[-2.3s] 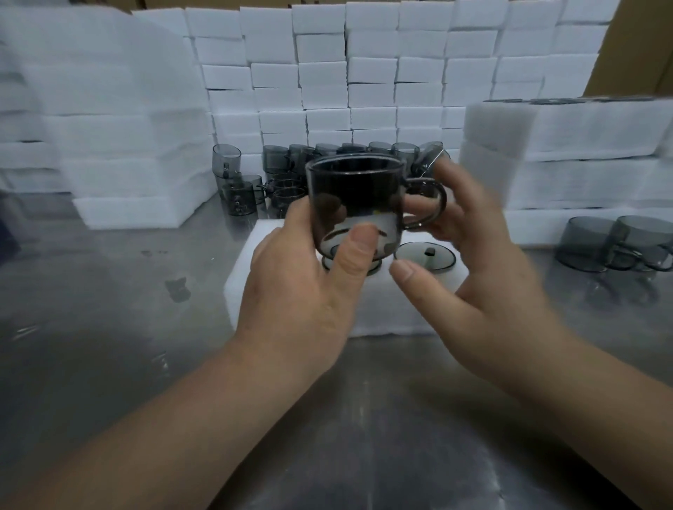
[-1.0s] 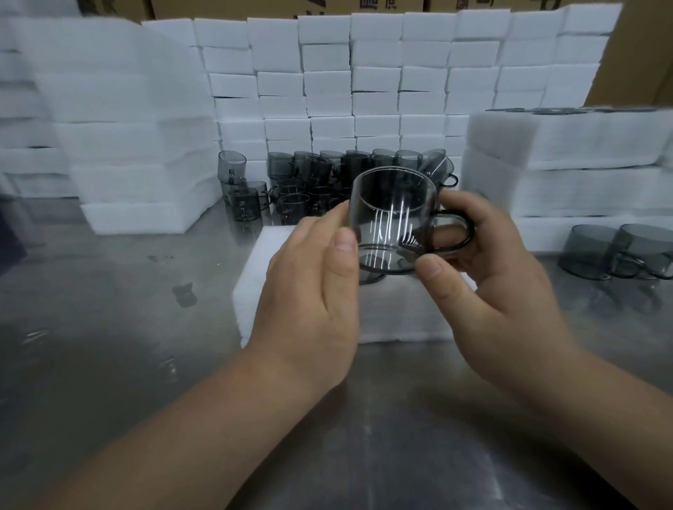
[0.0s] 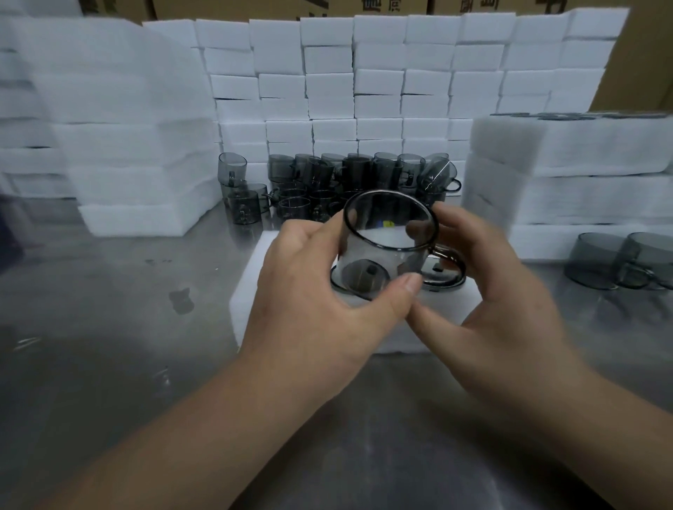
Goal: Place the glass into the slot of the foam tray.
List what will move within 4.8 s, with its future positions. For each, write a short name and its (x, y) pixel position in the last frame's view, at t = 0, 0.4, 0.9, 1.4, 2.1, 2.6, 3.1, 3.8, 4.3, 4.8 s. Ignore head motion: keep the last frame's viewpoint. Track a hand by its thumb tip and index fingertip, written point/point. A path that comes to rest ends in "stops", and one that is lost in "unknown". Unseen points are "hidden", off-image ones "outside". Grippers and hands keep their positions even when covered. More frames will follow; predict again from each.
smoky glass mug with handle: (384, 244) (390, 241) (388, 231) (382, 221) (397, 217) (418, 229) (437, 221) (414, 234) (398, 221) (392, 237)
left hand: (422, 284)/(406, 242) (430, 295)/(379, 194) (414, 280)/(357, 195) (383, 239)/(365, 195) (362, 206)/(384, 224) (360, 221)/(412, 242) (370, 221)/(384, 217) (426, 284)/(397, 171) (411, 261)/(358, 159) (397, 254)/(360, 168)
right hand: (395, 302)/(418, 196) (408, 297)/(415, 190) (406, 295)/(410, 190) (454, 257)/(420, 187) (480, 249)/(455, 183) (442, 244)/(423, 195) (458, 244)/(467, 198) (435, 258)/(480, 176) (469, 269)/(471, 177) (462, 271)/(456, 179)

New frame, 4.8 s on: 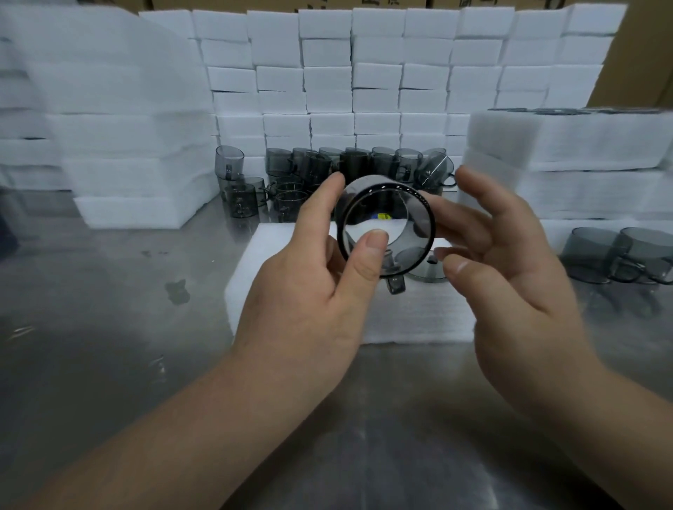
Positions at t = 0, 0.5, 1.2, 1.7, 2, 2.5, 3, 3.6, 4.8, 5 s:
smoky glass mug with handle: (385, 225) (387, 205) (387, 226) (334, 213) (232, 196) (280, 233) (278, 239) (284, 245) (296, 248) (296, 250)
left hand: (388, 241)/(354, 157) (387, 228)/(391, 157) (419, 250)/(378, 171) (381, 222)/(313, 148) (257, 178)/(195, 144) (312, 223)/(264, 185) (302, 230)/(259, 199) (312, 241)/(264, 221) (310, 233)/(300, 239) (312, 240)/(302, 244)
right hand: (453, 259)/(448, 168) (425, 257)/(426, 182) (400, 263)/(429, 192) (398, 275)/(392, 208) (383, 299)/(364, 233) (373, 302)/(358, 250) (373, 305)/(354, 261) stops

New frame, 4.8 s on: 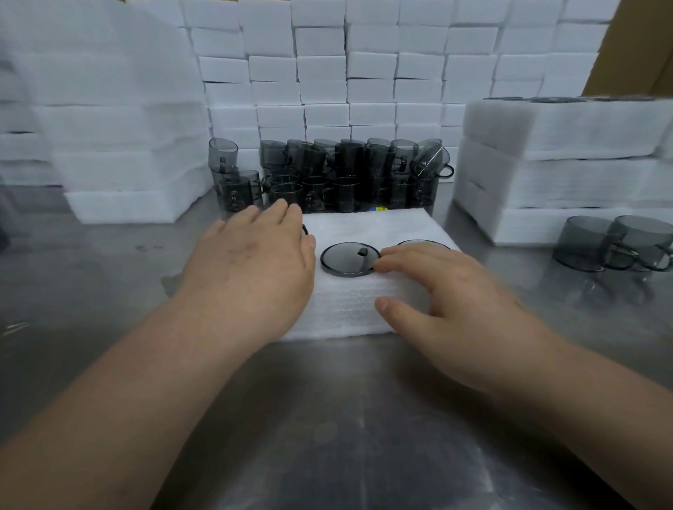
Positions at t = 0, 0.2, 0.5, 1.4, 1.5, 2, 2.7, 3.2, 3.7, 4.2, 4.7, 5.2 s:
smoky glass mug with handle: (292, 240) (292, 242) (292, 244) (292, 257) (292, 259) (298, 250) stops
smoky glass mug with handle: (285, 195) (285, 195) (285, 195) (285, 195) (285, 195) (285, 195) (285, 195) (285, 195) (285, 195) (290, 199) (289, 200) (323, 148)
left hand: (306, 224)/(297, 230) (309, 230)/(298, 235) (306, 232)/(294, 247) (352, 271)/(301, 242) (363, 290)/(306, 241) (337, 311)/(303, 224) (356, 298)/(319, 250) (353, 282)/(318, 218) (341, 244)/(315, 222) (293, 178)/(301, 169) (290, 202)/(285, 205) (325, 143)/(319, 149)
right hand: (372, 297)/(352, 258) (374, 298)/(351, 255) (374, 299)/(351, 255) (372, 297)/(352, 262) (372, 298)/(352, 261) (371, 297)/(353, 262) (366, 292)/(359, 247) (372, 297)/(368, 270) stops

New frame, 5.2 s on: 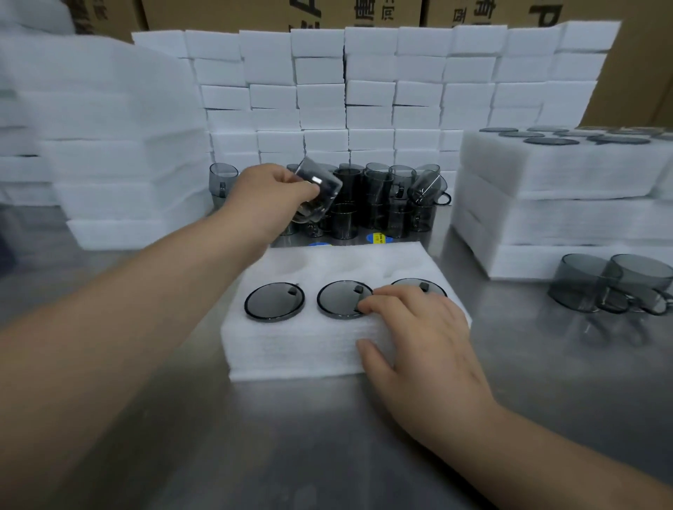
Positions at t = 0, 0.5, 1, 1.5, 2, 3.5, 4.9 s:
smoky glass mug with handle: (314, 189) (339, 263) (341, 292) (329, 285) (324, 274) (358, 273) (361, 281)
left hand: (317, 183)/(311, 191) (335, 270)/(319, 238) (353, 307)/(328, 251) (332, 289)/(302, 238) (344, 290)/(280, 236) (355, 330)/(344, 215) (379, 344)/(358, 220)
right hand: (364, 345)/(358, 313) (370, 330)/(378, 245) (358, 331)/(374, 246) (346, 358)/(364, 240) (334, 391)/(345, 255) (365, 337)/(362, 245) (370, 345)/(357, 248)

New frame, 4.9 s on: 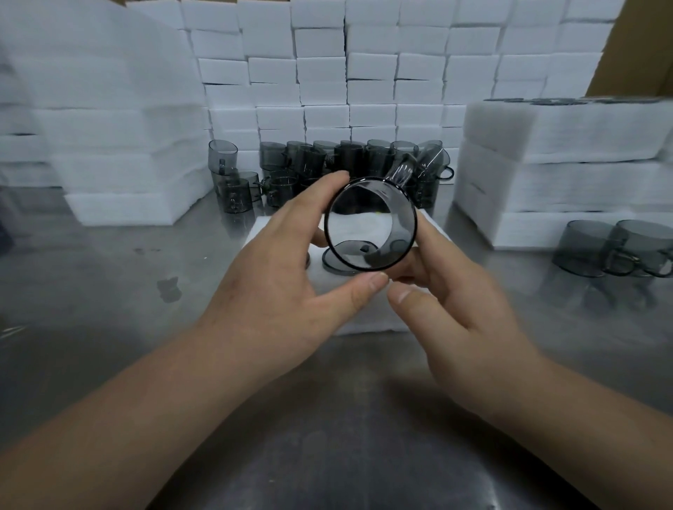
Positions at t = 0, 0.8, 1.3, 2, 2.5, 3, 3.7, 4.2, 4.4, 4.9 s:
smoky glass mug with handle: (370, 223) (348, 229) (374, 245) (402, 216) (421, 201) (394, 222) (332, 216) (275, 193) (284, 208) (304, 223)
left hand: (390, 282)/(367, 159) (366, 268)/(350, 152) (376, 267)/(377, 156) (381, 261)/(331, 139) (368, 256)/(350, 191) (365, 247)/(364, 183) (374, 246)/(346, 172) (318, 207)/(247, 143) (317, 220)/(270, 168) (337, 234)/(288, 169)
right hand: (380, 285)/(364, 197) (394, 263)/(393, 220) (353, 300)/(372, 211) (420, 251)/(394, 214) (453, 223)/(382, 232) (368, 277)/(405, 209) (360, 312)/(361, 203) (379, 277)/(360, 239) (358, 302)/(346, 250) (352, 314)/(335, 258)

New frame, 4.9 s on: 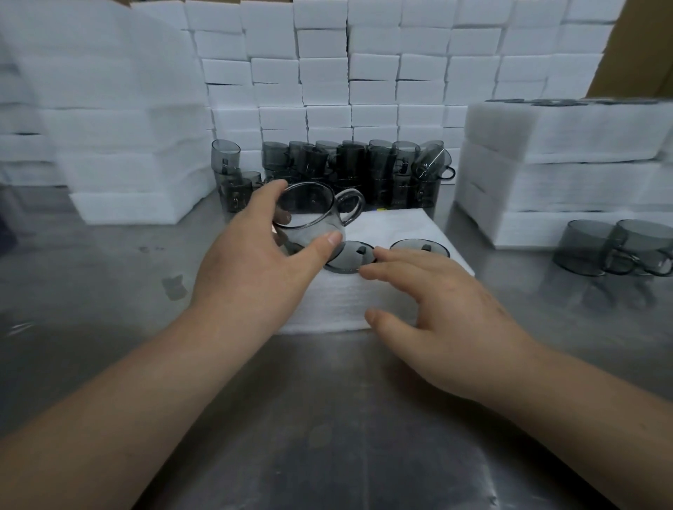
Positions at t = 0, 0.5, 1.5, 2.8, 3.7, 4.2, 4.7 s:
smoky glass mug with handle: (309, 222) (339, 222) (407, 205) (400, 205) (396, 210) (399, 212) (397, 218)
left hand: (342, 233)/(294, 169) (353, 242)/(311, 177) (361, 271)/(346, 214) (360, 282)/(352, 232) stops
right hand: (356, 310)/(340, 256) (427, 227)/(408, 198) (416, 210)/(434, 194) (401, 194)/(410, 177) (403, 194)/(386, 173) (396, 205)/(376, 185) (396, 209)/(373, 184)

